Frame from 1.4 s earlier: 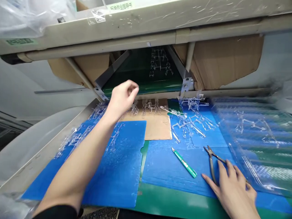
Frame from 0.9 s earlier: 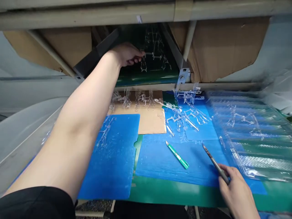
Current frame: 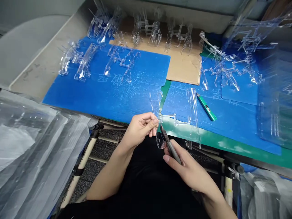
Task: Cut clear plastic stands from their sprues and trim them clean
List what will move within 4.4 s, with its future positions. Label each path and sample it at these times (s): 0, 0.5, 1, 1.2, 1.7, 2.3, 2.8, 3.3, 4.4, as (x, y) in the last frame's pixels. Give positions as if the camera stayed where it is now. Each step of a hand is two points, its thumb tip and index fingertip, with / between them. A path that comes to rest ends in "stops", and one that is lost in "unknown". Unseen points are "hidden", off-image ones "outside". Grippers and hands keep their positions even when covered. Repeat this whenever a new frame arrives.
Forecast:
gray-handled cutting pliers: (172, 149) (173, 149) (175, 145) (177, 140) (185, 137) (212, 167) (198, 160) (174, 152) (176, 151)
clear plastic stand: (158, 119) (160, 122) (164, 120) (165, 117) (161, 103) (157, 99) stops
clear plastic stand: (193, 117) (198, 122) (199, 122) (199, 119) (202, 117) (188, 121) (179, 108) (157, 113) (164, 127)
clear plastic sprue: (175, 120) (178, 125) (180, 122) (180, 119) (185, 111) (179, 111) (168, 106) (176, 113) (183, 129)
left hand: (161, 119)/(157, 127) (164, 122)/(158, 131) (168, 120)/(162, 128) (170, 116)/(164, 125) (168, 101)/(155, 105) (194, 104)/(192, 111) (178, 98)/(178, 103) (160, 111)/(154, 114) (169, 127)/(164, 130)
right hand: (162, 154)/(163, 154) (164, 154)/(165, 155) (167, 151)/(169, 155) (168, 147)/(172, 152) (177, 144)/(178, 147) (203, 179)/(198, 174) (188, 169)/(189, 168) (166, 159)/(167, 160) (169, 160)/(170, 159)

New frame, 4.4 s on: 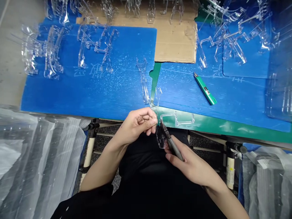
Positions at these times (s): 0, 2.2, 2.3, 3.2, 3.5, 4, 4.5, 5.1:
green craft knife: (205, 89) (205, 89) (205, 89) (205, 89) (205, 89) (195, 84) (181, 128) (186, 124)
gray-handled cutting pliers: (172, 144) (245, 84) (246, 85) (248, 89) stops
clear plastic stand: (156, 119) (171, 92) (171, 92) (162, 108) (162, 110) (156, 112) (148, 126) (151, 138)
right hand: (165, 154)/(166, 153) (233, 80)/(250, 81) (224, 83)/(240, 84) (150, 122)/(155, 144) (148, 131)/(158, 153) (198, 88)/(201, 86) (189, 139)/(181, 125) (193, 135)/(185, 123)

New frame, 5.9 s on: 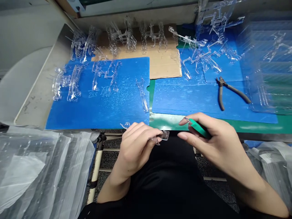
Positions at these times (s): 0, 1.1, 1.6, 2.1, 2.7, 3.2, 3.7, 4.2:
green craft knife: (197, 127) (180, 127) (172, 141) (175, 140) (175, 141) stops
clear plastic stand: (155, 137) (158, 139) (160, 140) stops
left hand: (159, 137)/(162, 135) (156, 140)/(163, 141) (159, 141)/(162, 144) (161, 139)/(163, 143) (161, 139)/(163, 142) (160, 138)/(162, 143) (163, 140)/(164, 144) (164, 139)/(165, 144)
right hand: (177, 135)/(178, 131) (178, 130)/(174, 132) (175, 142)/(170, 140) (179, 144)/(172, 140) (178, 146)/(174, 145) (178, 146)/(174, 146) (180, 148)/(176, 148) (181, 147)/(176, 147)

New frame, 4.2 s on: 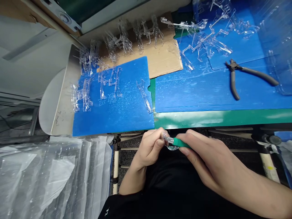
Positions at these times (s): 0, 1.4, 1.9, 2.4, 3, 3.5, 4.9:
green craft knife: (179, 143) (181, 152) (182, 150) (184, 121) (192, 147) (192, 153) (178, 159)
clear plastic stand: (167, 140) (166, 149) (166, 148) (165, 146) (166, 149) (165, 150) (151, 151)
left hand: (164, 142)/(167, 145) (162, 150)/(167, 154) (163, 148)/(166, 154) (162, 147)/(165, 151) (163, 151)/(167, 154) (160, 147)/(169, 149) (156, 156)/(159, 149)
right hand: (182, 150)/(177, 149) (182, 157)/(175, 155) (184, 156)/(180, 156) (184, 127)/(180, 127) (175, 155)/(176, 146) (169, 153)/(173, 158) (181, 162)/(169, 149)

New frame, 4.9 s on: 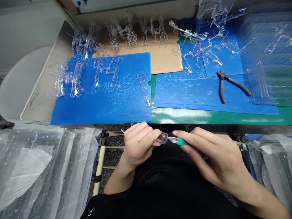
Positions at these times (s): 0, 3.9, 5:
green craft knife: (182, 142) (284, 164) (225, 115)
clear plastic stand: (145, 90) (182, 101) (178, 101)
left hand: (161, 140)/(162, 136) (188, 109)/(181, 105) (184, 132)/(181, 127)
right hand: (183, 145)/(174, 133) (223, 140)/(220, 135) (198, 111)/(199, 112)

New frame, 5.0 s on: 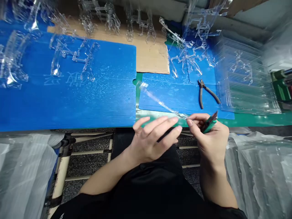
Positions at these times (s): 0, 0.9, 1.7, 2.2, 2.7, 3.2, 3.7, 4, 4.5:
green craft knife: (210, 125) (183, 123) (174, 143) (177, 132) (172, 141) (170, 152) (174, 156) (172, 154) (175, 144)
clear plastic stand: (164, 105) (149, 124) (152, 138) (153, 141) (151, 146) (157, 148) (159, 151) stops
left hand: (172, 140)/(171, 136) (157, 129)/(157, 129) (158, 142)/(160, 138) (157, 142)/(161, 142) (146, 145)/(152, 148) (157, 152)/(154, 156) (162, 155)/(154, 158) (158, 152)/(154, 157) (157, 153)/(154, 158)
right hand: (187, 119)/(187, 120) (182, 126)/(176, 124) (173, 146)/(165, 139) (176, 134)/(168, 125) (171, 148)/(161, 135) (176, 154)/(165, 136) (178, 159)/(165, 142) (176, 158)/(166, 139) (178, 148)/(170, 130)

